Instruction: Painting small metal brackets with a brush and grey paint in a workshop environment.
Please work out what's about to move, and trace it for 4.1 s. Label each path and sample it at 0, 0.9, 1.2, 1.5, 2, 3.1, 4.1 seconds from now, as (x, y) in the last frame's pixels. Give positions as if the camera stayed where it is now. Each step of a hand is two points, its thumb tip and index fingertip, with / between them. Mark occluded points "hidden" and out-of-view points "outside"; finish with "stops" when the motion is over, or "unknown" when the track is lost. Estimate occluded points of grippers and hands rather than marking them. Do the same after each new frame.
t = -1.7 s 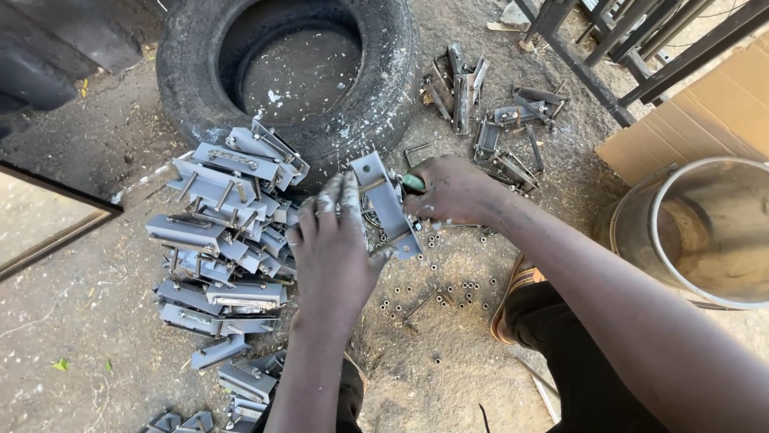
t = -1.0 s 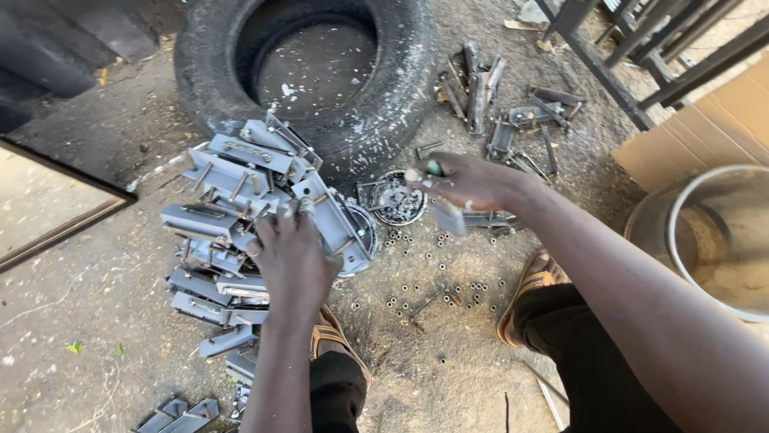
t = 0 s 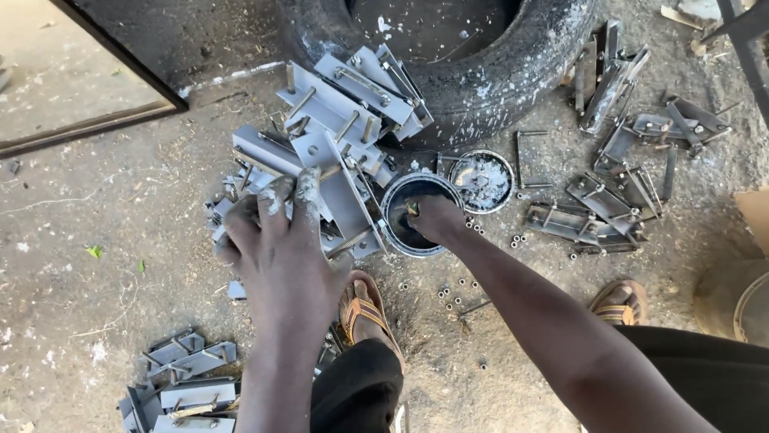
green-handled paintbrush: (415, 210) (560, 159) (561, 183) (602, 166) (587, 187) (557, 253) (550, 236)
grey painted angle bracket: (338, 195) (400, 154) (433, 128) (462, 114) (461, 113) (451, 251) (452, 236)
left hand: (347, 263)/(299, 179) (395, 226)/(346, 165) (427, 204)/(379, 138) (438, 199)/(407, 122) (450, 191)/(421, 117) (470, 238)/(414, 248) (464, 222)/(411, 252)
right hand: (404, 215)/(415, 211) (610, 150)/(587, 158) (611, 178)/(582, 182) (643, 165)/(619, 171) (626, 177)/(609, 184) (573, 266)/(558, 245) (567, 253)/(554, 239)

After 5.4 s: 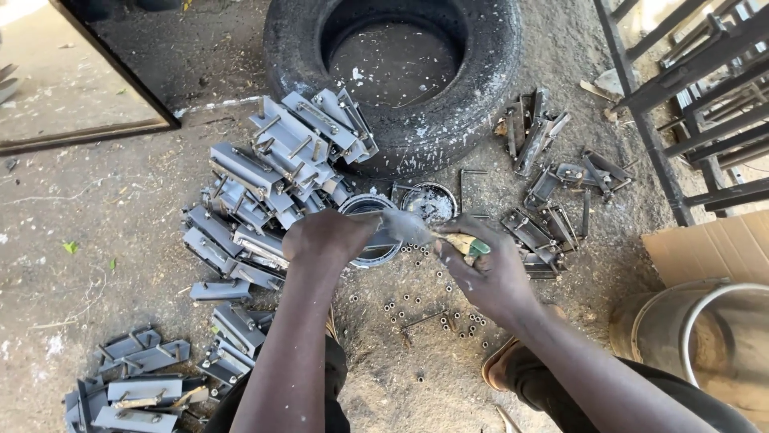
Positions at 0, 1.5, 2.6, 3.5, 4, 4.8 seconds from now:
green-handled paintbrush: (433, 236) (462, 209) (488, 210) (458, 329) (460, 241) (490, 244)
grey painted angle bracket: (367, 230) (363, 210) (380, 230) (369, 202) (394, 175) (402, 192)
square metal U-bolt: (423, 320) (423, 320) (423, 320) (415, 324) (424, 298) (467, 175)
left hand: (362, 236)/(343, 246) (372, 211)/(331, 226) (386, 248)/(347, 233) (345, 190)/(346, 211) (364, 158)/(392, 210) (373, 158)/(393, 213)
right hand: (455, 248)/(443, 235) (478, 233)/(472, 215) (474, 205)/(467, 206) (427, 326)/(420, 320) (447, 246)/(451, 233) (465, 200)/(465, 197)

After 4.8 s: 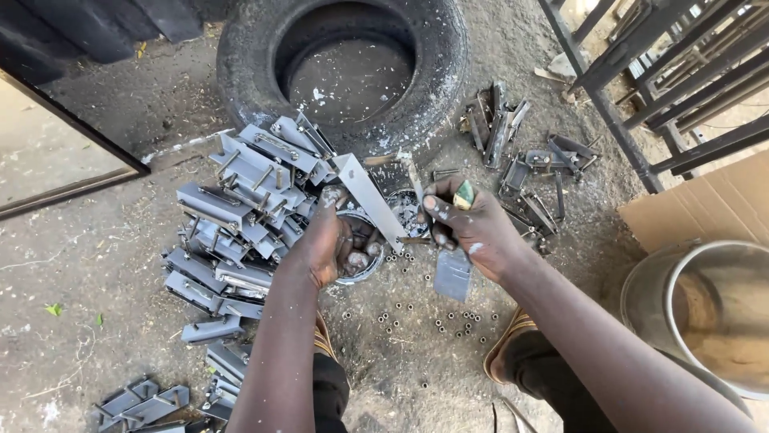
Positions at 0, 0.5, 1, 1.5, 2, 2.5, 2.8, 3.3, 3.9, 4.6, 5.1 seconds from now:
green-handled paintbrush: (457, 241) (448, 246) (448, 241) (445, 244) (440, 213) (440, 211) (440, 210) (436, 209) (445, 218) (435, 212) (458, 210)
grey painted angle bracket: (369, 202) (372, 199) (373, 196) (369, 196) (376, 200) (382, 203) (382, 206) (374, 197) (379, 189) stops
square metal U-bolt: (412, 180) (403, 198) (405, 189) (404, 190) (410, 197) (416, 215) (415, 215) (413, 207) (411, 209) (403, 211) (411, 206)
left hand: (334, 173)/(365, 223) (340, 187)/(360, 232) (348, 188)/(369, 231) (340, 185)/(363, 230) (359, 180)/(387, 229) (361, 176)/(389, 230) (360, 184)/(390, 238) (361, 183)/(382, 227) (354, 174)/(384, 226) (362, 176)/(393, 226) (360, 193)/(386, 231)
right hand: (427, 202)/(426, 199) (413, 206)/(415, 205) (418, 200)/(420, 200) (413, 201)/(413, 202) (407, 200)/(406, 164) (408, 199)/(400, 170) (403, 199)/(393, 171) (402, 199)/(388, 170) (407, 202)/(389, 157) (400, 197)/(386, 159) (414, 215)/(395, 160)

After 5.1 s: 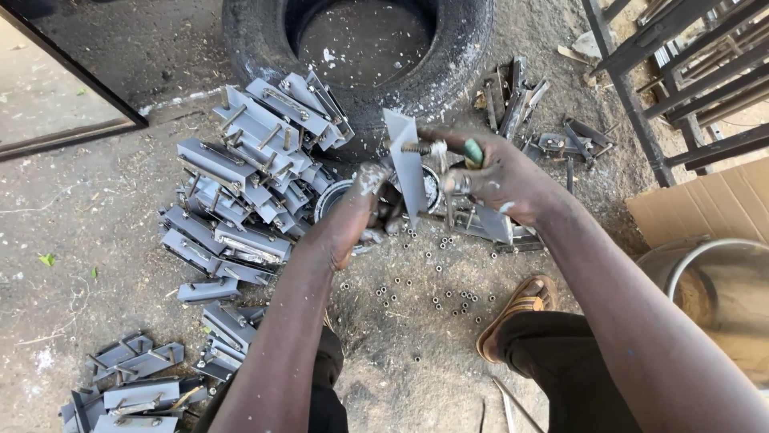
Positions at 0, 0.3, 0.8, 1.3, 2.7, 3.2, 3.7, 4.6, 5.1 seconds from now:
green-handled paintbrush: (485, 192) (479, 190) (478, 190) (467, 195) (428, 202) (291, 233) (209, 251) (513, 265) (532, 246)
grey painted angle bracket: (406, 165) (410, 176) (418, 179) (426, 194) (383, 196) (288, 273) (177, 256) hidden hidden
square metal U-bolt: (443, 184) (442, 195) (447, 199) (437, 209) (398, 208) hidden hidden hidden hidden
bare steel bracket with bolts: (478, 224) (478, 224) (478, 224) hidden hidden hidden hidden (478, 229) (434, 266)
left hand: (382, 167)/(403, 209) (382, 171)/(399, 213) (391, 205)/(401, 212) (406, 175)/(411, 212) (342, 174)/(378, 195) (236, 165)/(261, 187) (121, 175)/(186, 169) (443, 198)/(429, 204) (451, 190)/(438, 195)
right hand: (438, 195)/(421, 134) (446, 197)/(433, 154) (446, 217)/(440, 158) (433, 223)/(437, 152) (390, 229)/(403, 166) (286, 268)/(300, 237) (188, 263)/(207, 241) (477, 249)/(481, 230) (508, 216)/(510, 207)

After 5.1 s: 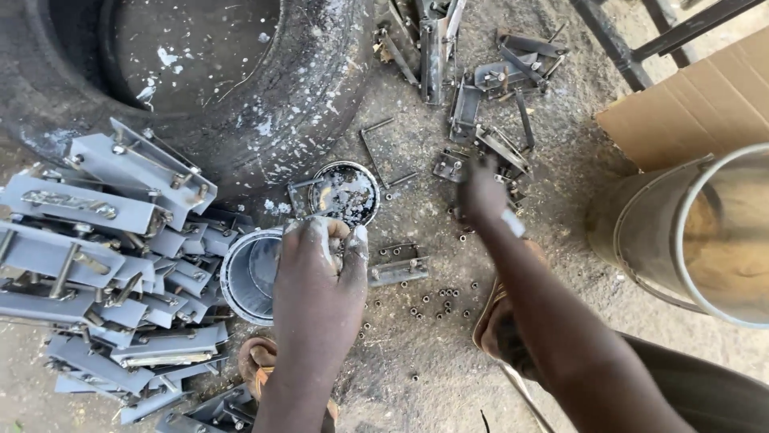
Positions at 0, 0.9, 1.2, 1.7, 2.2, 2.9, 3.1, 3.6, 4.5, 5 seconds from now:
green-handled paintbrush: (502, 213) (439, 280) (380, 286) outside hidden outside outside (555, 385) (637, 389) (464, 274)
bare steel bracket with bolts: (466, 171) (398, 224) (341, 230) (387, 233) (384, 203) (416, 288) (417, 297) (417, 281) (409, 261) (381, 291)
left hand: (362, 237)/(350, 244) (337, 222)/(339, 223) (278, 216)/(307, 225) (367, 258)/(376, 247) (381, 260)/(356, 231) (413, 288)/(407, 258) (390, 257)/(391, 243) (411, 281)/(408, 277) (395, 302)/(395, 259) (334, 235)/(329, 237)
right hand: (464, 186)/(465, 172) (412, 233)/(404, 226) (375, 237)/(365, 228) (483, 244)/(452, 210) (508, 239)/(452, 226) (437, 253)/(438, 282) (447, 254)/(458, 290) (451, 278)/(438, 277) (479, 247)/(443, 229) (445, 194)/(436, 189)

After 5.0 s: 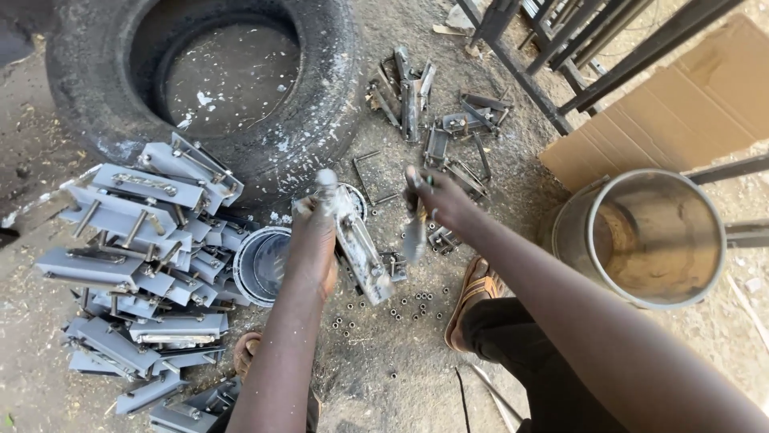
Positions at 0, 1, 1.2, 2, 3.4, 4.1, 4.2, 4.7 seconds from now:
green-handled paintbrush: (416, 225) (402, 294) stops
bare steel bracket with bolts: (361, 251) (309, 279) (304, 274) (289, 254) (331, 254) (337, 265) (337, 270) (350, 276)
left hand: (331, 190)/(325, 206) (250, 208)/(258, 226) (235, 205)/(247, 225) (233, 203)/(256, 214) (282, 187)/(300, 207) (294, 188)/(312, 209) (304, 185)/(324, 205) (337, 191)/(333, 198)
right hand: (408, 190)/(403, 191) (361, 183)/(364, 191) (324, 253)/(334, 266) (354, 239)/(352, 190) (397, 259)/(377, 224) (387, 235)/(396, 242) (396, 220)/(405, 220) (413, 229)/(393, 224)

